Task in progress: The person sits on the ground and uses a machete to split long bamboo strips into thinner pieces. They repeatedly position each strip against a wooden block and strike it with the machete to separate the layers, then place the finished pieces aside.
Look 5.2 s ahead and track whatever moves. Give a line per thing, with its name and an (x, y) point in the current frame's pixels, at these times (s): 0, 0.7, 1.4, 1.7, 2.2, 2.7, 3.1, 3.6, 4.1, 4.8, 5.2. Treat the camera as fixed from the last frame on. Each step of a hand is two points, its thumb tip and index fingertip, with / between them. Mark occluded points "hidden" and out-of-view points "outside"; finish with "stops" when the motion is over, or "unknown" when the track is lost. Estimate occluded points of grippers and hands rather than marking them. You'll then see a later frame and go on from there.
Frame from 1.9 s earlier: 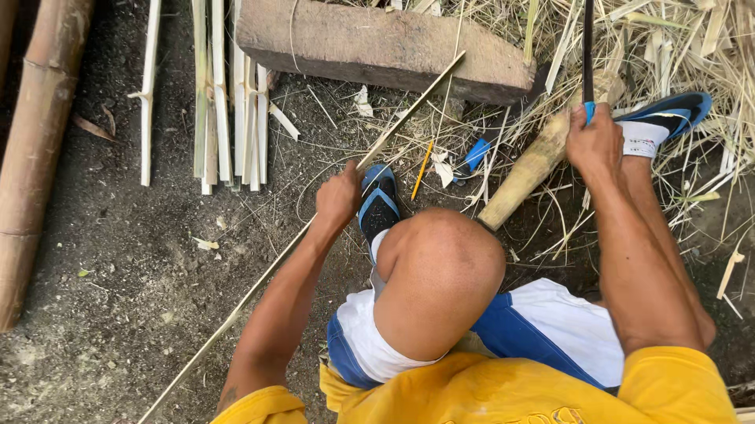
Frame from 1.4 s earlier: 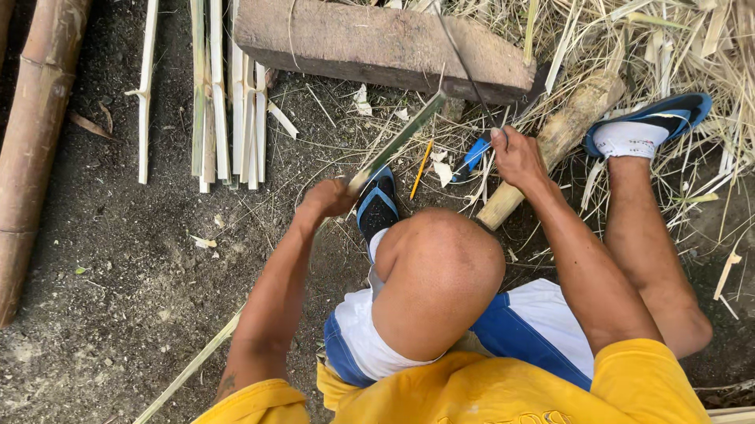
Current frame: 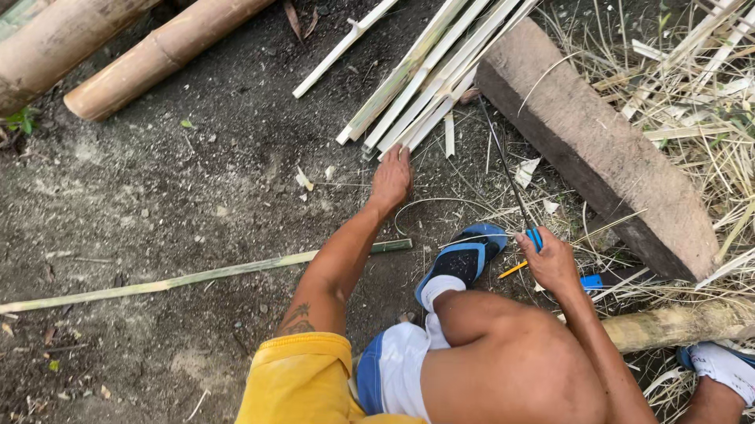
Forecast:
machete with blue handle: (511, 179) (568, 187) (719, 292) (654, 255) (641, 222) (604, 234) (642, 236) (649, 255) (696, 239) (702, 224) (685, 226)
long pale bamboo strip: (462, 73) (519, 52) (700, 214) (697, 225) (684, 220) (698, 226) (701, 233) (672, 228) (642, 236) (597, 240) (606, 238)
left hand: (405, 166)/(404, 149) (427, 142)/(423, 146) (568, 258)/(574, 252) (570, 267)/(570, 276) (557, 266)/(555, 275) (563, 266)/(561, 277) (563, 269)/(560, 281) (528, 267)/(525, 277) (529, 265)/(536, 267) (503, 268)/(506, 265) (523, 259)/(518, 261)
right hand: (518, 237)/(532, 248) (554, 250)/(558, 258) (657, 356)/(684, 348) (632, 328)/(634, 332) (625, 301)/(635, 308) (608, 305)/(622, 311) (626, 303)/(634, 315) (649, 295)/(662, 308) (690, 285)/(700, 300) (684, 289)/(686, 300) (674, 287)/(683, 306)

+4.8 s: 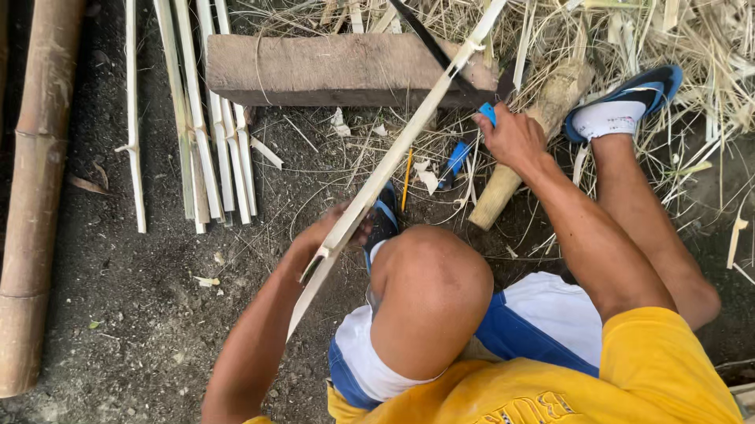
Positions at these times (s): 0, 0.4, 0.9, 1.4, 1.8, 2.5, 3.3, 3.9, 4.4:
machete with blue handle: (446, 62) (436, 75) (398, 130) (449, 62) (453, 50) (453, 71) (443, 65) (440, 65) (388, 139)
long pale bamboo strip: (407, 135) (414, 127) (419, 120) (436, 101) (404, 138) (400, 167) (419, 142) (393, 165) (411, 148)
thin peeled bamboo layer: hidden hidden (378, 236) (393, 207) (357, 255) hidden hidden hidden hidden
left hand: (364, 216)/(370, 210) (370, 197)/(378, 199) (375, 201)/(379, 216) (399, 147)/(409, 165) (358, 208)/(366, 225) (370, 198)/(374, 208) (408, 157)/(413, 170) (361, 208)/(367, 218) (395, 171)/(391, 184)
right hand: (479, 115)/(496, 118) (471, 121)/(495, 125) (445, 168)/(465, 165) (476, 118)/(493, 124) (488, 104)/(508, 105) (480, 116)/(500, 122) (475, 122)/(493, 130) (482, 115)/(504, 117) (445, 137)/(453, 124)

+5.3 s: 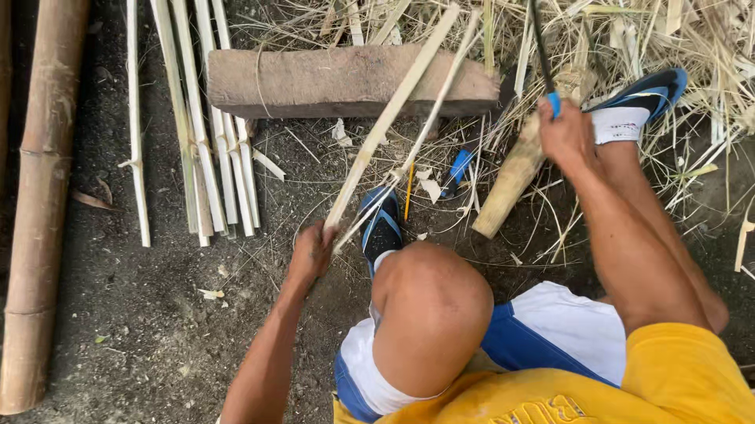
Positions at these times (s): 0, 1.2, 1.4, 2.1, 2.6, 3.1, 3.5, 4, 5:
machete with blue handle: (543, 53) (391, 103) (388, 99) (413, 120) (453, 112) (450, 98) (406, 135) (446, 89) (415, 114)
long pale bamboo strip: (348, 191) (346, 197) (346, 197) (346, 197) (346, 197) (375, 164) (370, 169) (379, 164) (393, 150)
thin peeled bamboo layer: (422, 135) (329, 129) (336, 110) (397, 32) outside hidden hidden hidden hidden
left hand: (338, 223)/(331, 232) (315, 159)/(318, 159) (320, 140)/(320, 141) (370, 30)/(371, 29) (369, 115)/(360, 99) (368, 199)/(362, 184) (365, 190)/(364, 185) (374, 189)/(366, 169) (375, 191)/(382, 206)
right hand: (532, 105)/(543, 121) (419, 172)/(425, 171) (411, 167)/(414, 160) (445, 179)/(454, 186) (466, 183)/(475, 189) (475, 156)/(492, 158) (442, 176)/(462, 171) (479, 133)/(499, 135) (447, 172)/(470, 168)

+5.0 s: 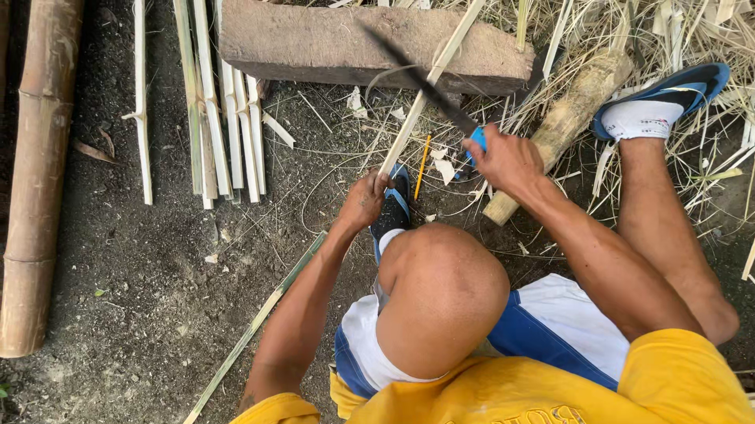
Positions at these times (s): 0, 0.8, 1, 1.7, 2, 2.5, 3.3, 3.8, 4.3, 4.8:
machete with blue handle: (431, 91) (394, 150) (565, 64) (397, 177) (529, 52) (448, 115) (482, 56) (504, 90) (466, 94) (436, 111)
long pale bamboo strip: (407, 127) (381, 157) (364, 185) (383, 163) (367, 178) (358, 178) (259, 188) (337, 81) (414, 120) (398, 134)
left hand: (383, 170)/(388, 185) (364, 193)/(360, 192) (346, 214)/(343, 214) (364, 192)/(356, 191) (352, 200)/(351, 201) (348, 198)/(353, 203) (345, 110)/(339, 94) (340, 139)/(346, 147) (391, 162)/(401, 170) (357, 210)/(356, 216)
right hand: (459, 155)/(482, 152) (461, 171)/(483, 163) (555, 102)/(565, 114) (463, 183)/(485, 174) (536, 110)/(555, 119) (486, 140)/(508, 133) (505, 116)/(525, 123) (507, 149)/(517, 162) (493, 157)/(510, 160) (479, 147)/(504, 141)

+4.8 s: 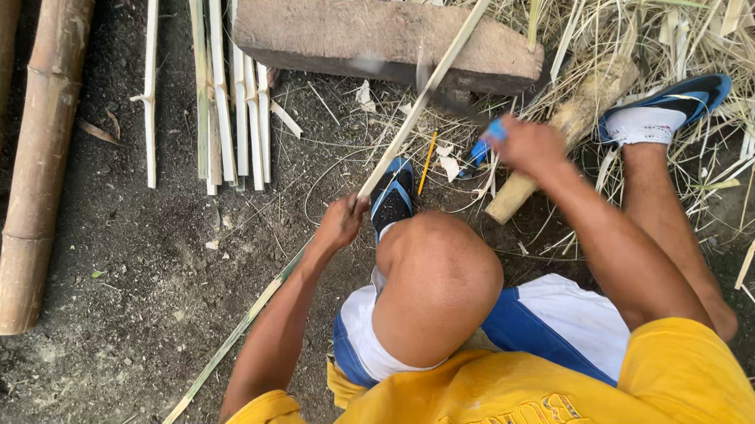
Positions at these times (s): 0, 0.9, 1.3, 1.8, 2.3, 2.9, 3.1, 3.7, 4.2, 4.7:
machete with blue handle: (448, 104) (452, 115) (546, 37) (414, 138) (397, 165) (480, 69) (412, 158) (445, 91) (491, 66) (463, 82)
long pale bamboo strip: (410, 121) (401, 141) (382, 151) (408, 128) (409, 130) (418, 124) (419, 120) (438, 118) (414, 120) (364, 179)
left hand: (365, 198)/(364, 204) (369, 193)/(358, 202) (331, 223)/(321, 226) (371, 183)/(359, 190) (368, 190)/(362, 196) (376, 187)/(376, 193) (366, 194)/(365, 191) (428, 141)/(423, 142) (385, 156)/(396, 168) (361, 187)/(355, 192)
right hand: (489, 140)/(514, 136) (478, 154)/(501, 154) (546, 90)/(573, 96) (463, 179)/(484, 170) (460, 185)/(484, 175) (483, 149)/(503, 151) (476, 170)/(495, 165) (476, 142)/(497, 144) (514, 119)/(535, 122) (493, 131)/(520, 129)

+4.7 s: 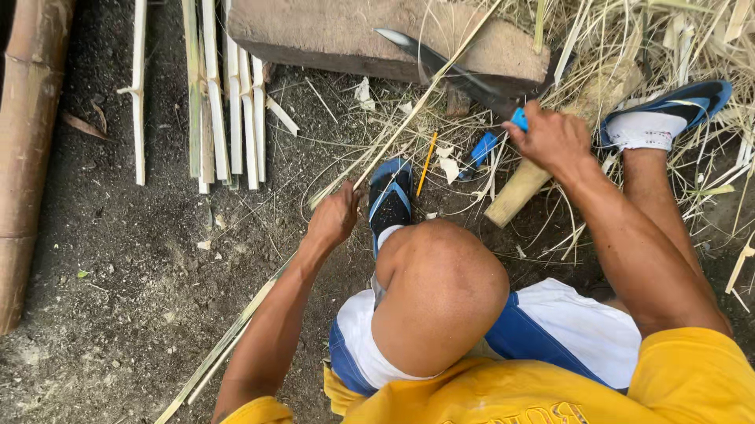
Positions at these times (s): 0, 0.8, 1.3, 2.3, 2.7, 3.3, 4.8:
machete with blue handle: (466, 80) (408, 138) (414, 142) (560, 62) (455, 101) (516, 61) (455, 110)
long pale bamboo strip: (363, 177) (370, 161) (372, 168) (363, 190) (382, 167) (415, 133) (453, 101)
left hand: (360, 185)/(353, 190) (365, 180)/(355, 181) (363, 184)/(352, 188) (351, 203)/(348, 206) (369, 187)/(364, 185) (403, 150)/(400, 136) (427, 140)/(426, 157)
right hand: (496, 131)/(523, 130) (462, 171)/(484, 162) (475, 170)/(495, 160) (533, 116)/(546, 118) (478, 170)/(500, 166) (527, 120)/(546, 128) (499, 150)/(520, 149)

